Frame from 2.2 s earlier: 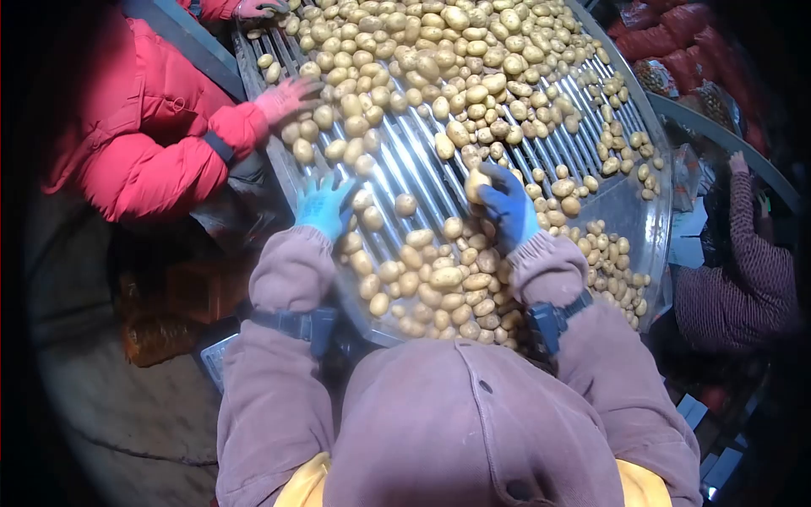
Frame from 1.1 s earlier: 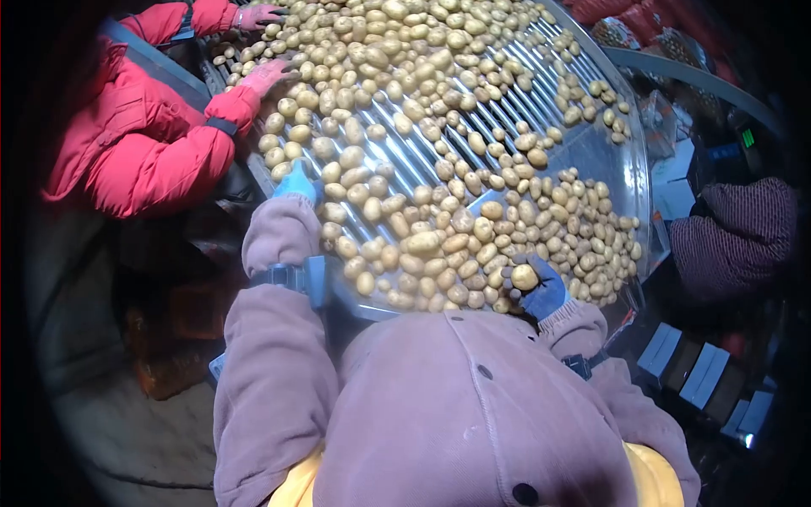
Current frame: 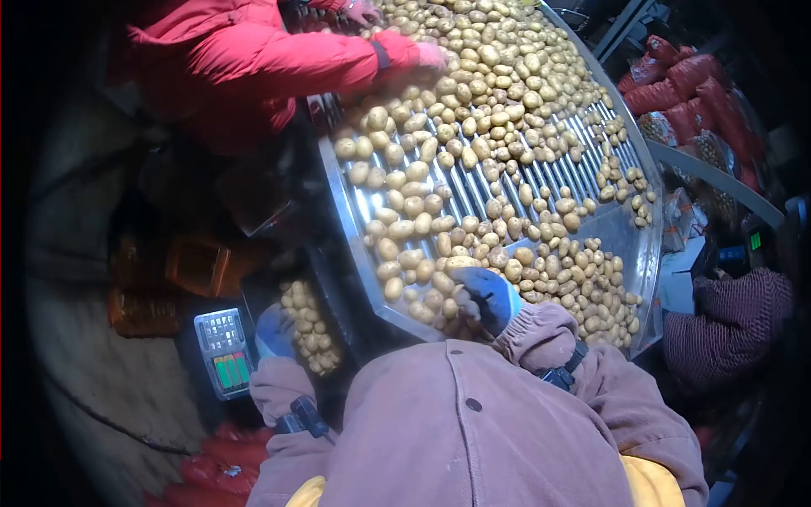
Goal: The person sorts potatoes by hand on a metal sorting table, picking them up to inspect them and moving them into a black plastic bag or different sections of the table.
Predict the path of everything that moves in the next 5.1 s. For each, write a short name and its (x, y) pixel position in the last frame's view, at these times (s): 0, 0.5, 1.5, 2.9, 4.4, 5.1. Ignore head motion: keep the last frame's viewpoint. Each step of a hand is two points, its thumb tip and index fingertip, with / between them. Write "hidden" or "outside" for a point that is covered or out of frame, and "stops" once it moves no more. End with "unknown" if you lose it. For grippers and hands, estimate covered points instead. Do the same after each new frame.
left hand: (271, 310)/(276, 303) (374, 187)/(368, 188) (374, 175)/(356, 159) (436, 181)/(437, 147) (331, 285)/(317, 272) (492, 202)/(488, 169)
right hand: (461, 294)/(450, 275) (574, 319)/(558, 334) (601, 357)/(581, 363) (606, 343)/(591, 356) (606, 338)/(593, 352) (604, 336)/(590, 345)

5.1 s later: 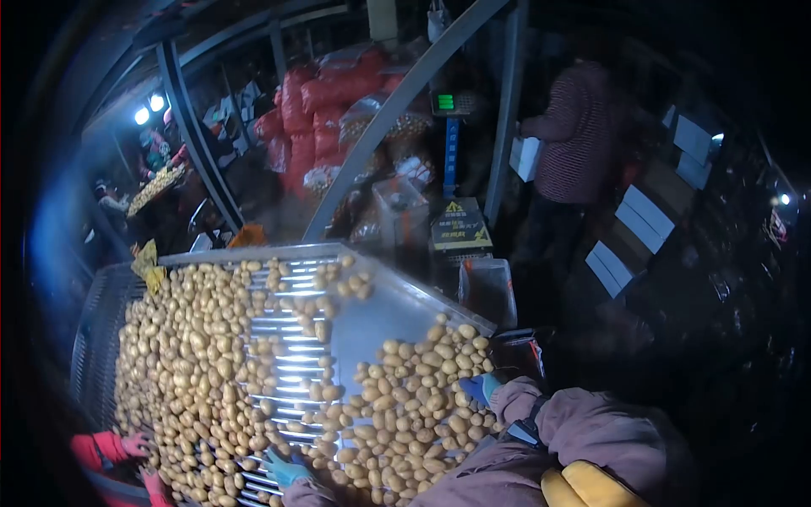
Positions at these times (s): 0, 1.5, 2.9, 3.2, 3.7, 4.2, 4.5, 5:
small handful of yellow potatoes: hidden hidden (311, 452) (290, 484) outside hidden hidden hidden
left hand: (294, 456)/(266, 448) outside (322, 460)/(306, 442) (287, 481)/(288, 464) outside outside outside outside
right hand: (458, 382)/(465, 397) (462, 374)/(469, 388) (453, 447)/(444, 434) stops

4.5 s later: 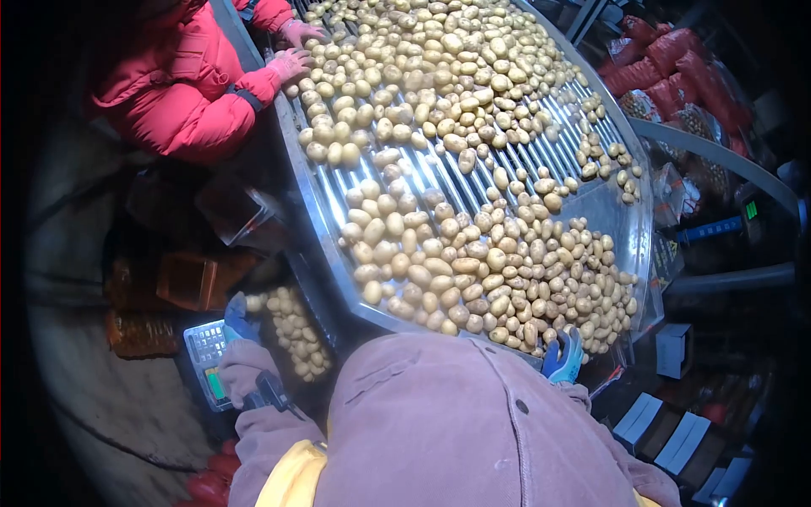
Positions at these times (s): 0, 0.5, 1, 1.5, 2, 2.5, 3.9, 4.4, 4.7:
handful of oval potatoes: hidden hidden hidden hidden hidden hidden (585, 282) (469, 329) (440, 332)
left hand: (236, 297)/(238, 290) (342, 230)/(365, 225) (366, 240)/(372, 232) (425, 295)/(431, 264) (421, 305)/(423, 270) (422, 304)/(419, 266) (519, 295)/(534, 291) (448, 306)/(469, 300) (411, 310)/(438, 296)
right hand: (553, 343)/(561, 333) (553, 342)/(561, 333) (554, 343)/(561, 334) (549, 344)/(558, 327) (564, 349)/(572, 328) (651, 323)/(654, 313) (584, 296)/(583, 273) (540, 321)/(536, 296) (580, 331)/(582, 309)

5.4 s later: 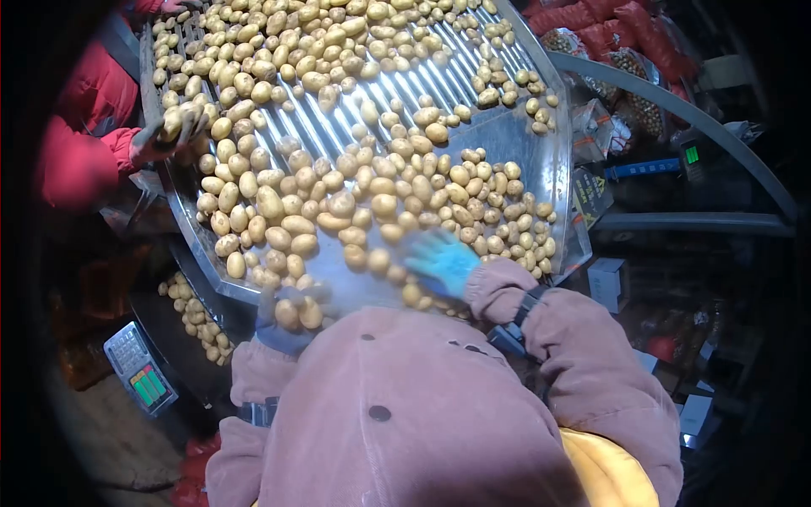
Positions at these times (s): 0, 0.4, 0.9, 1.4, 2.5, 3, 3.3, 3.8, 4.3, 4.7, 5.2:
handful of oval potatoes: (298, 313) (297, 310) (292, 309) (293, 311) (211, 344) (218, 380) (180, 345) hidden hidden hidden hidden
small yellow potato: hidden hidden hidden hidden hidden hidden hidden hidden hidden (334, 218) (327, 194)
pair of oval yellow potatoes: hidden hidden hidden hidden hidden hidden hidden hidden hidden (211, 186) (191, 242)
left hand: (304, 294)/(317, 290) (307, 292)/(327, 289) (317, 283)/(315, 286) (272, 280)/(304, 277) (186, 339)/(194, 311) (192, 382)/(199, 350) (165, 365)/(179, 347) (181, 304)/(196, 312) (210, 232)/(220, 239) (229, 203)/(225, 193) (230, 207)/(234, 201)
right hand: (426, 277)/(404, 261) (438, 225)/(431, 202) (417, 248)/(412, 230) (381, 230)/(370, 209) (249, 206)/(240, 183) (270, 235)/(252, 220) (326, 247)/(306, 222) (401, 226)/(398, 217) (350, 200)/(344, 205) (336, 224)/(349, 217) (322, 204)/(331, 214)

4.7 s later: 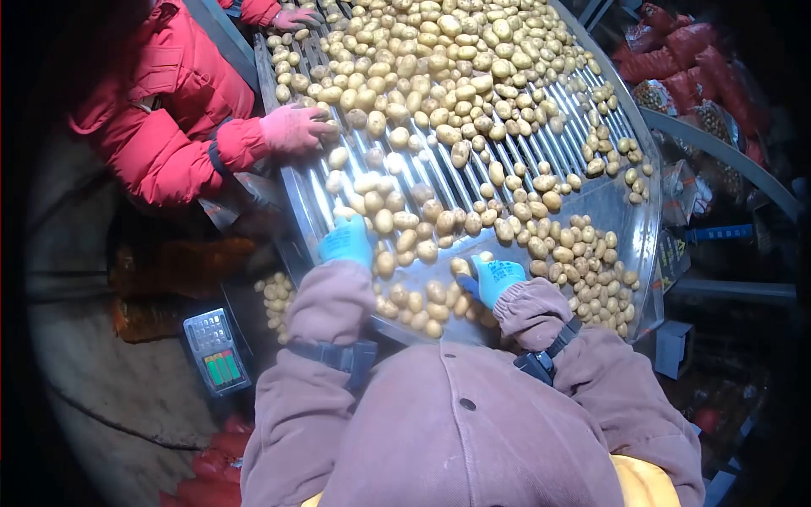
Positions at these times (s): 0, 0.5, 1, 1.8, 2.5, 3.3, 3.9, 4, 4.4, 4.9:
small yellow potato: (461, 269) (461, 248) (446, 218) hidden hidden (598, 313) (652, 328) hidden hidden hidden
pair of oval yellow potatoes: (345, 215) (318, 262) (295, 309) hidden hidden hidden hidden hidden hidden hidden
left hand: (362, 235)/(358, 225) (370, 243)/(371, 236) (265, 300)/(286, 283) (342, 239)/(338, 253) (458, 248)/(457, 224) (393, 280)/(385, 286) (424, 263)/(410, 271) (431, 260)/(416, 267) (409, 278)/(397, 289) (411, 276)/(404, 288)
right hand: (463, 274)/(473, 269) (457, 257)/(460, 265) (464, 213)/(449, 223) (472, 213)/(471, 233) (494, 249)/(470, 258) (610, 302)/(598, 297) (666, 327)/(649, 321) (660, 315)/(643, 311) (620, 215)/(602, 227) (437, 141)/(435, 114)

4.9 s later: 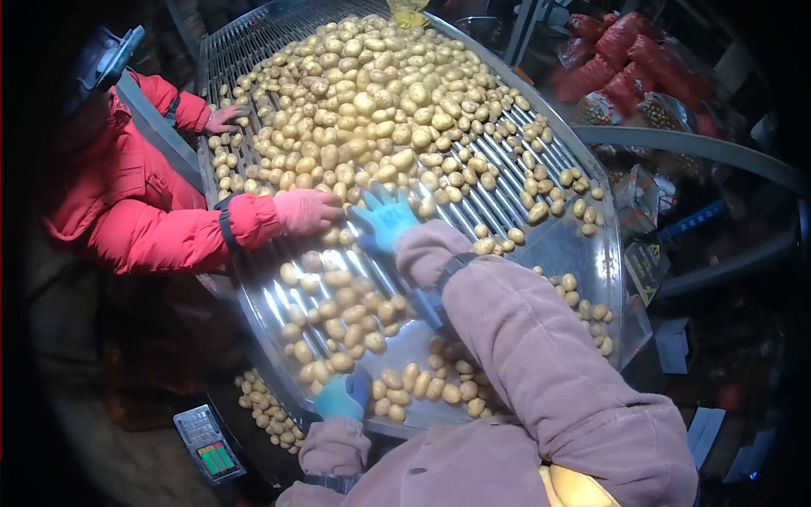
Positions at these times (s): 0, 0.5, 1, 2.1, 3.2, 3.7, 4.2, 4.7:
left hand: (360, 372)/(359, 382) (363, 380)/(360, 387) (364, 380)/(356, 388) (360, 371)/(354, 383) (225, 399)/(237, 394) (296, 263)/(290, 246) (306, 252)/(305, 244) (338, 251)/(339, 234)
right hand: (361, 235)/(355, 207) (390, 178)/(390, 156) (419, 202)/(425, 196) (548, 279)/(522, 279) (517, 403)/(520, 403) (517, 403)/(524, 394) (516, 403)/(522, 399) (524, 400)/(529, 393)

